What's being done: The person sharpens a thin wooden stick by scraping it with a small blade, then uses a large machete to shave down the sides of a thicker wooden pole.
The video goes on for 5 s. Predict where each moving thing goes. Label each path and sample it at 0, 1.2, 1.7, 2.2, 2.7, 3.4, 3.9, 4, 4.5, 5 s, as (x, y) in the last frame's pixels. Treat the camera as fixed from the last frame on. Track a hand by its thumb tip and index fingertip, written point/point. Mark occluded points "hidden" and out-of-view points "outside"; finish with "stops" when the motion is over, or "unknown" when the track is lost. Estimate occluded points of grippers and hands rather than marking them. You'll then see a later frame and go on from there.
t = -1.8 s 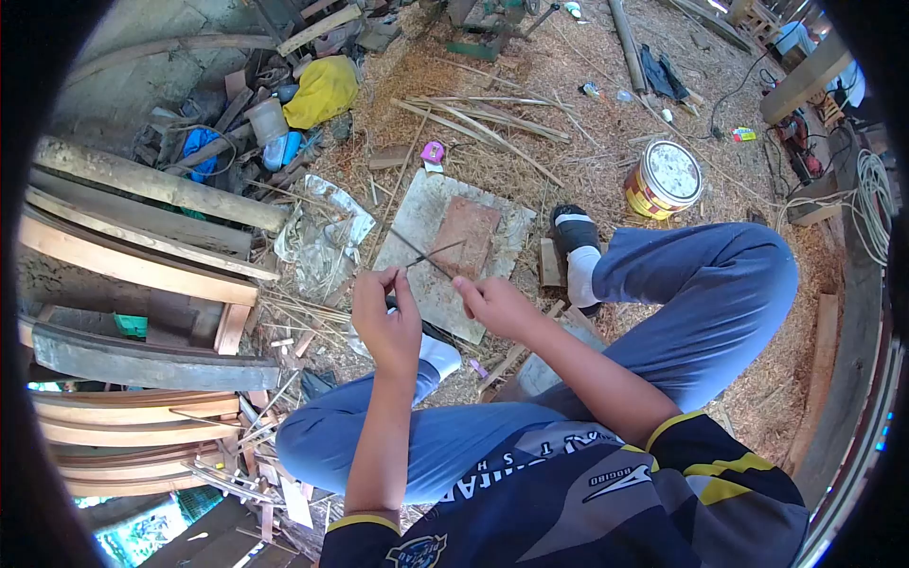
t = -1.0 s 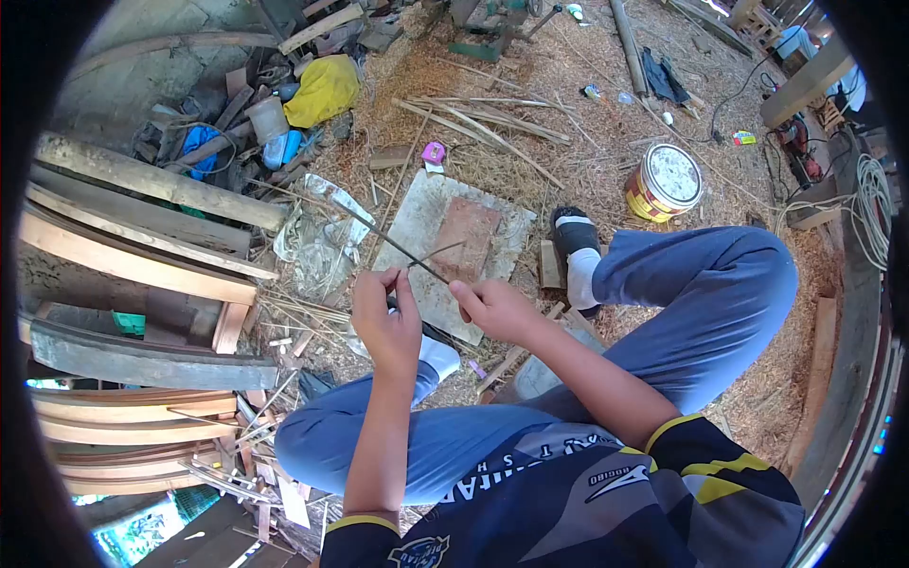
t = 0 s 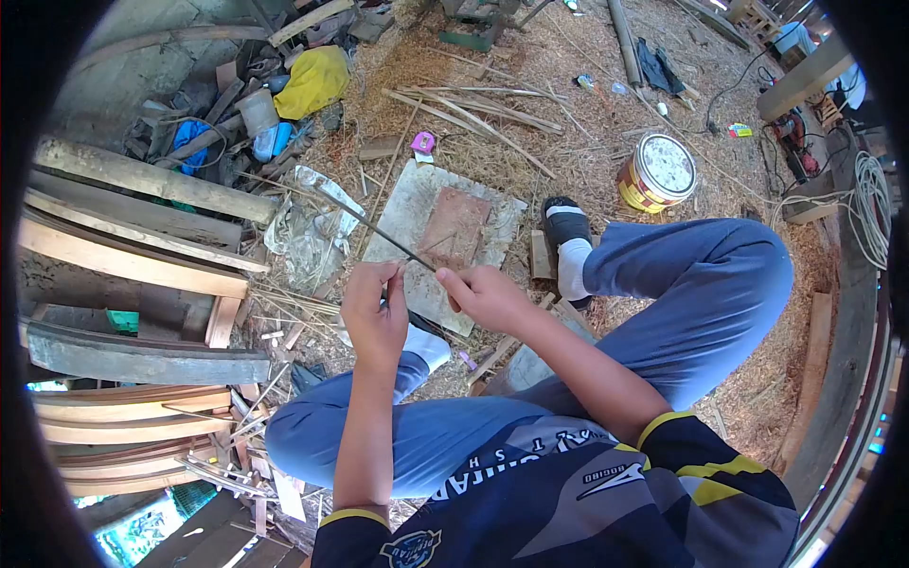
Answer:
machete with black handle: (396, 246) (422, 249) (395, 245) (426, 251) (386, 253) (397, 254) (397, 252) (405, 247) stops

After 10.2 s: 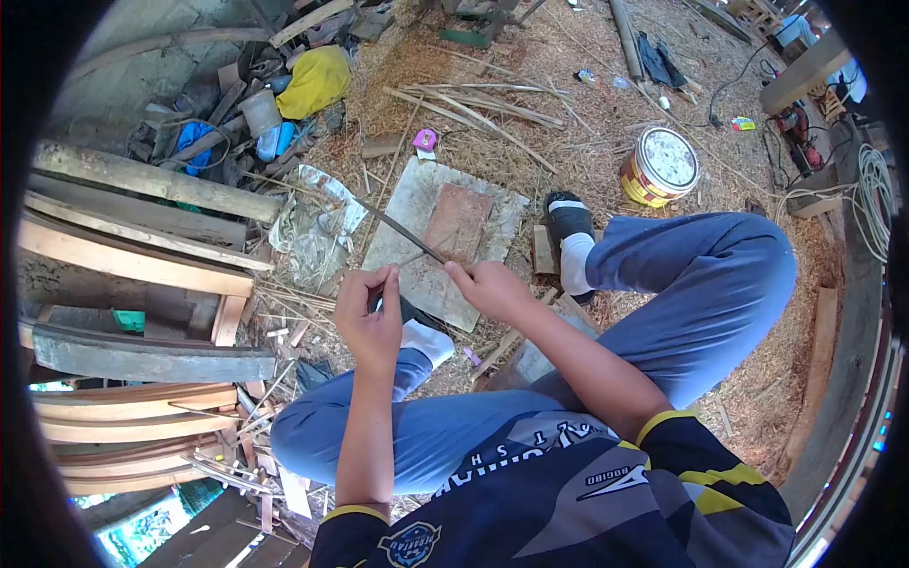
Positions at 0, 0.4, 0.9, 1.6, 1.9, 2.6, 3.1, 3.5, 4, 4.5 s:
machete with black handle: (415, 241) (394, 250) (397, 248) (399, 250) (398, 245) (426, 250) (399, 251) (420, 249) (406, 245) (402, 245)
right hand: (446, 265)/(466, 285) (435, 279)/(457, 305) (437, 275)/(462, 298) (440, 275)/(455, 296) (437, 275)/(450, 297) (446, 272)/(459, 303) (435, 283)/(450, 306) (442, 273)/(458, 303) stops

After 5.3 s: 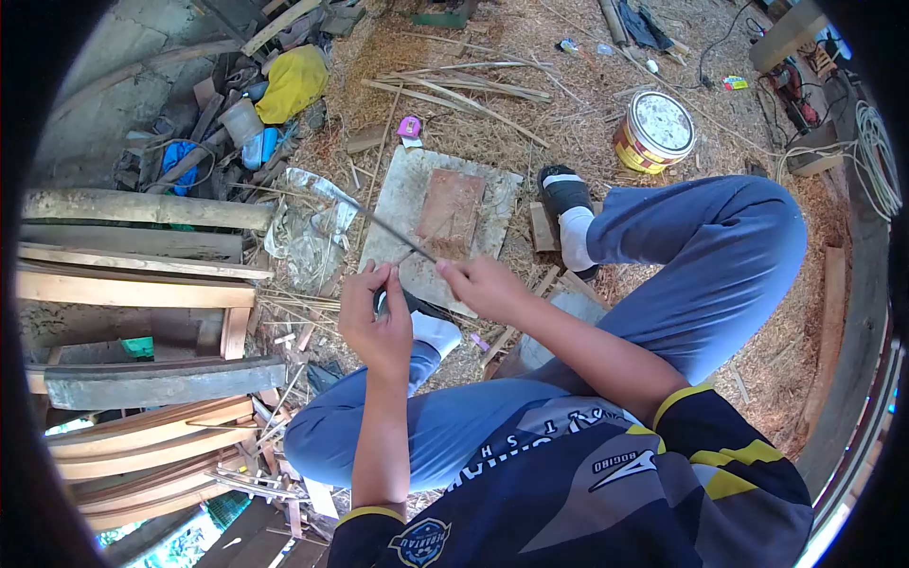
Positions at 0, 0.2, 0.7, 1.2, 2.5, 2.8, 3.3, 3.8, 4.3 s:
machete with black handle: (405, 241) (407, 240) (390, 242) (393, 241) (423, 236) (396, 244) (385, 243) (420, 234) (384, 249)
left hand: (388, 271)/(387, 273) (387, 273)/(383, 273) (383, 274)/(378, 272) (387, 274)/(383, 274) (375, 279)/(374, 274) (378, 281)/(375, 272) (389, 280)/(386, 275) (381, 276)/(376, 269) (373, 282)/(370, 269)

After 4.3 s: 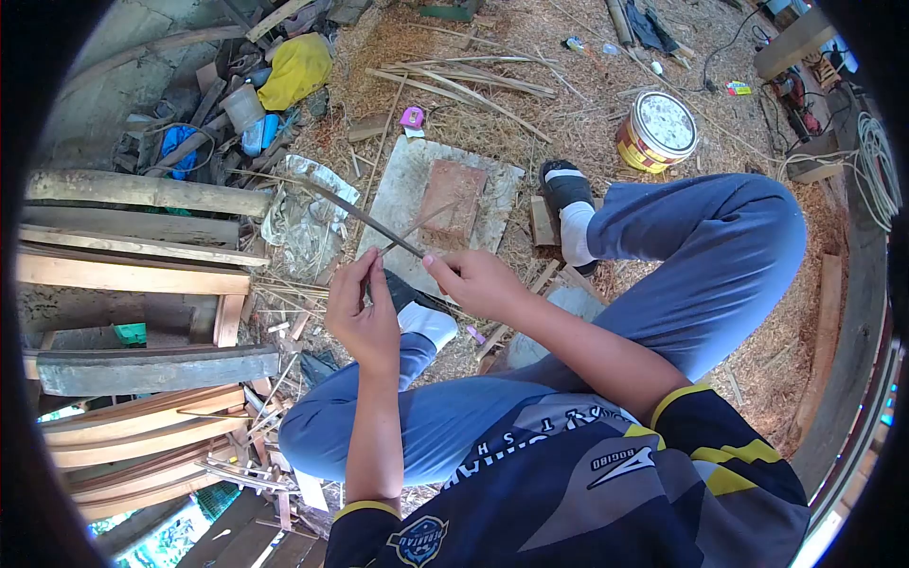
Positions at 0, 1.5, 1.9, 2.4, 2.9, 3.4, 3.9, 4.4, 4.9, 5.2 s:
machete with black handle: (386, 233) (428, 219) (445, 192) (549, 80) outside outside outside (600, 69) (602, 96) (603, 115)
thin wooden stick: (419, 226) (405, 222) (393, 209) (380, 124) (391, 141) (434, 106) outside outside outside (659, 2)
left hand: (375, 265)/(372, 252) (362, 240)/(358, 240) (337, 199)/(333, 201) (259, 254)/(261, 258) (311, 251)/(310, 249) (397, 220)/(426, 224) (444, 146)/(471, 159) (549, 97)/(570, 113) (604, 89)/(610, 105) (603, 116)/(611, 136)
right hand: (426, 262)/(446, 288) (455, 241)/(474, 271) (457, 238)/(469, 248) (511, 95)/(498, 111) (463, 28)/(450, 32) outside/(439, 16) (668, 27)/(671, 9) (675, 109)/(675, 108) (676, 115)/(682, 111) (669, 116)/(680, 113)

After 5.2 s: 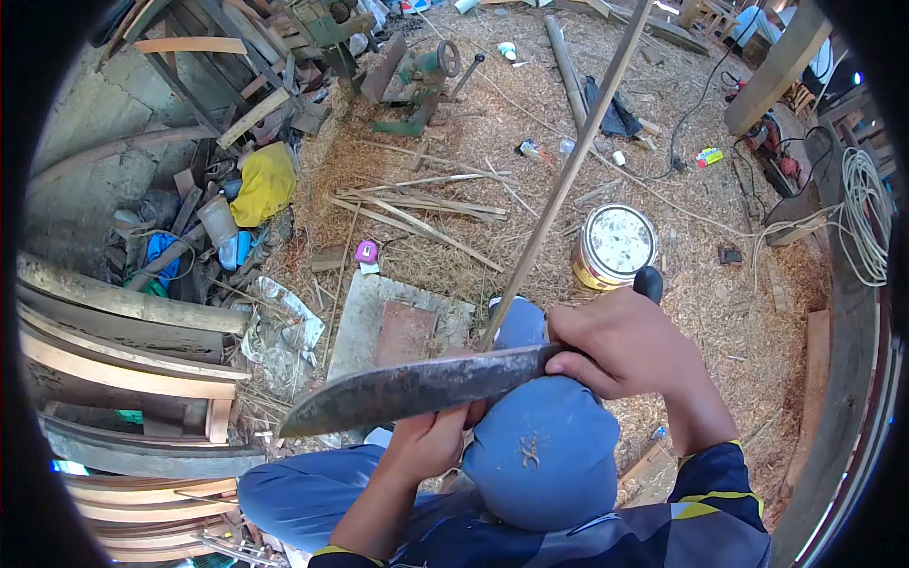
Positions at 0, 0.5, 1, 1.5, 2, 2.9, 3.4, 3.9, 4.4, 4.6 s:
machete with black handle: (469, 378) (473, 377) (439, 386) (437, 391) (447, 378) (431, 388) (433, 382) (430, 383) (436, 385) (448, 377)
thin wooden stick: (571, 170) (568, 181) (538, 188) (532, 197) (530, 230) (530, 165) (532, 201) (523, 215) (525, 238) (519, 253)
left hand: (468, 379)/(481, 391) (453, 409)/(467, 426) (430, 412)/(444, 415) (423, 423)/(435, 424) (423, 439)/(434, 435) (433, 404)/(442, 404) (430, 418)/(435, 415) (419, 427)/(428, 428) (428, 431)/(435, 429) (421, 448)/(425, 450)
right hand: (549, 367)/(575, 342) (549, 376)/(580, 350) (518, 382)/(553, 355) (514, 387)/(551, 359) (531, 380)/(562, 357) (511, 387)/(549, 356) (516, 382)/(552, 352) (513, 384)/(547, 355) (519, 386)/(554, 357) (530, 376)/(564, 351)

